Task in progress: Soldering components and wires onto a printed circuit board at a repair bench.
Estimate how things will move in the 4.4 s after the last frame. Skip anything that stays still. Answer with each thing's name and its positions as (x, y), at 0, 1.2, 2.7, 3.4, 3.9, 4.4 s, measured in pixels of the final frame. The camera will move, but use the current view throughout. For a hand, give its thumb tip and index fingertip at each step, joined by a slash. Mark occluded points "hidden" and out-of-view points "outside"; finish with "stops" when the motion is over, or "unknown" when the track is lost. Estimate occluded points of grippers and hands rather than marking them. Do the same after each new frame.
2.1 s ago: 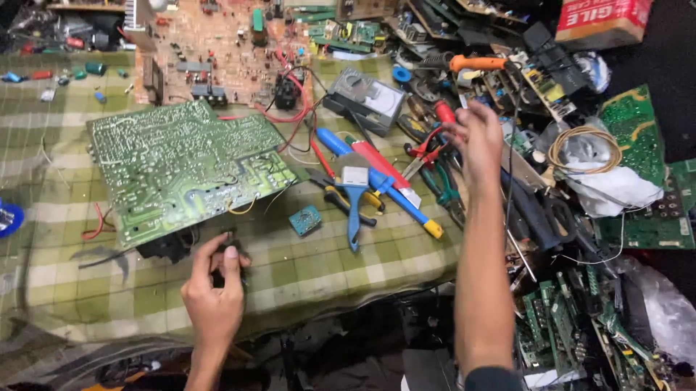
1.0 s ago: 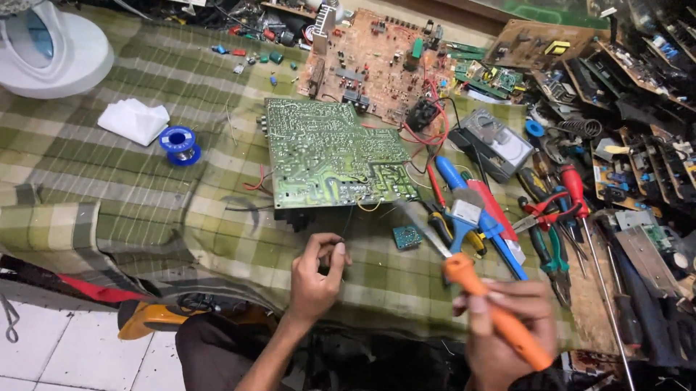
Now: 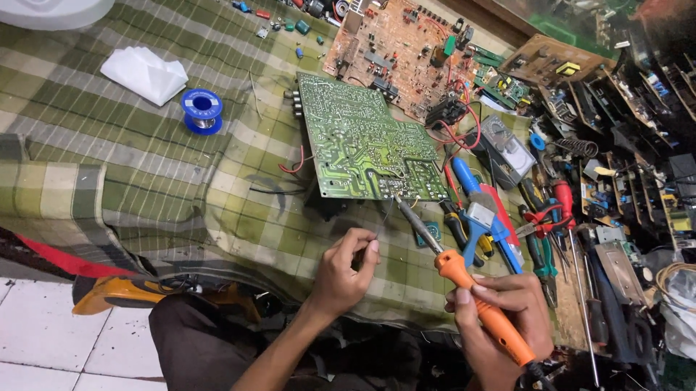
orange-handled soldering iron: (457, 272) (571, 325) (594, 155) stops
short thin blue wire: (381, 229) (385, 233) (420, 235) (419, 232) (409, 221) hidden
left hand: (374, 246)/(375, 245) (377, 247)/(376, 246) (412, 247)/(409, 248) (409, 240)/(405, 240) (400, 225)/(395, 228) (382, 248)/(380, 244)
right hand: (465, 289)/(477, 296) (591, 356)/(602, 363) (674, 233)/(659, 217) unknown

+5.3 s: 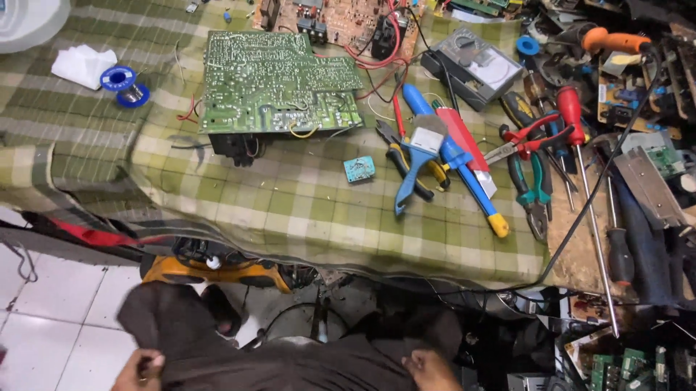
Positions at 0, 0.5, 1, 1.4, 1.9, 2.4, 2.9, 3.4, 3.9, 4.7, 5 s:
short thin blue wire: hidden (227, 306) (319, 263) (308, 244) (317, 243) (311, 180) (252, 143) (200, 164) (204, 83) (241, 92) (232, 93)
left hand: (159, 358)/(159, 357) (214, 322)/(218, 311) (293, 283)/(293, 281) (286, 262)/(294, 260) (291, 262)/(296, 262) (297, 208)/(301, 209) (228, 155)/(246, 147) (211, 143)/(219, 136) (208, 93)/(212, 93) (241, 97)/(248, 97) (247, 98)/(248, 94)
right hand: (403, 359)/(421, 368) (400, 357)/(419, 366) (400, 375)/outside outside (336, 297)/(343, 258) (314, 156)/(322, 163) (277, 125)/(285, 133) (256, 120)/(262, 123) (335, 79)/(338, 81) (589, 79)/(590, 83) (607, 57)/(606, 53)

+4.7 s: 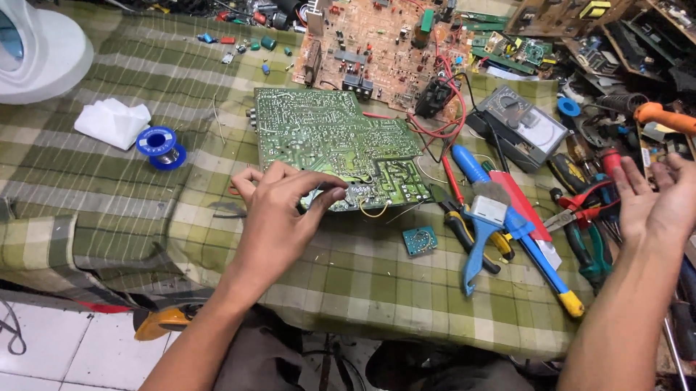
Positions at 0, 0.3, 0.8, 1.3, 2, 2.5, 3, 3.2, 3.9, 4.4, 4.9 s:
orange-handled soldering iron: (650, 114) (650, 114) (668, 114) (680, 142) (452, 268) (446, 269) (439, 267) (436, 266) (442, 272) stops
short thin blue wire: (341, 187) (327, 185) (316, 186) (314, 196) (311, 187) (312, 166) (328, 151) (332, 145) stops
left hand: (345, 195)/(345, 190) (347, 192)/(342, 184) (341, 194)/(338, 182) (335, 198)/(335, 191) (326, 199)/(327, 186) (330, 190)/(325, 179) (339, 189)/(331, 176) (343, 184)/(335, 177) stops
right hand: (674, 160)/(666, 160) (683, 136)/(674, 128) (678, 129)/(679, 122) (673, 203)/(649, 157) (472, 289)/(485, 290) (467, 289)/(480, 290) (461, 288)/(471, 286) (457, 287)/(468, 286) (467, 294)/(476, 289) stops

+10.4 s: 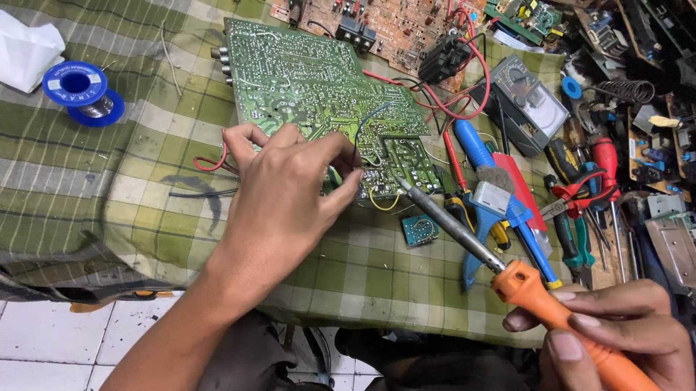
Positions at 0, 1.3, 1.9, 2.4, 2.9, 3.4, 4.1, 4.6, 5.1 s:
orange-handled soldering iron: (521, 287) (584, 286) (598, 292) (624, 289) (586, 274) (581, 285) (558, 285) (536, 270) (543, 262)
large green circuit board: (322, 111) (322, 111) (322, 111) (332, 116) (283, 99) (264, 96) stops
short thin blue wire: (360, 126) (367, 129) (360, 159) (362, 119) (319, 141) (256, 156) (249, 168) (291, 157) (317, 104)
left hand: (364, 177)/(353, 166) (367, 178)/(362, 164) (367, 174)/(362, 165) (384, 143)/(378, 136) (351, 170)/(349, 162) (297, 179)/(300, 166) (290, 178)/(284, 164) (324, 166)/(315, 153) (340, 145)/(324, 125)
right hand: (565, 330)/(581, 328) (642, 329)/(649, 340) (660, 337)/(668, 346) (686, 335)/(692, 342) (648, 322)/(649, 310) (646, 329)/(656, 338) (623, 331)/(635, 334) (598, 314)/(606, 313) (604, 307)/(611, 306)

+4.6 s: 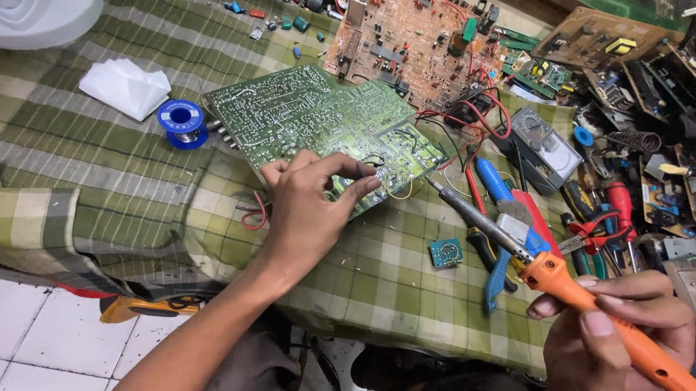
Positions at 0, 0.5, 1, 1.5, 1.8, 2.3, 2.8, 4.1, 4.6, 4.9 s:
orange-handled soldering iron: (549, 276) (555, 270) (579, 275) (629, 274) (631, 281) (658, 295) (672, 299) (556, 285) (524, 296) (516, 299)
large green circuit board: (326, 133) (332, 132) (343, 137) (371, 138) (361, 139) (354, 141) (387, 178) (382, 163) stops
short thin blue wire: (355, 177) (377, 139) (412, 138) (413, 166) hidden hidden hidden (404, 171) (421, 180) (423, 181)
left hand: (381, 184)/(373, 175) (393, 170)/(380, 155) (418, 162)/(409, 149) (399, 174)/(397, 169) (402, 204)/(379, 188) (377, 198)/(383, 202) (376, 235)/(390, 238) (423, 210)/(423, 199) (422, 218)/(423, 209) (422, 221)/(422, 216)
right hand: (601, 310)/(608, 310) (605, 306)/(612, 306) (632, 309)/(645, 310) (675, 313)/(686, 315) (682, 320)/outside outside outside (605, 309)/(609, 309) (563, 317)/(571, 315) (556, 323)/(566, 317)

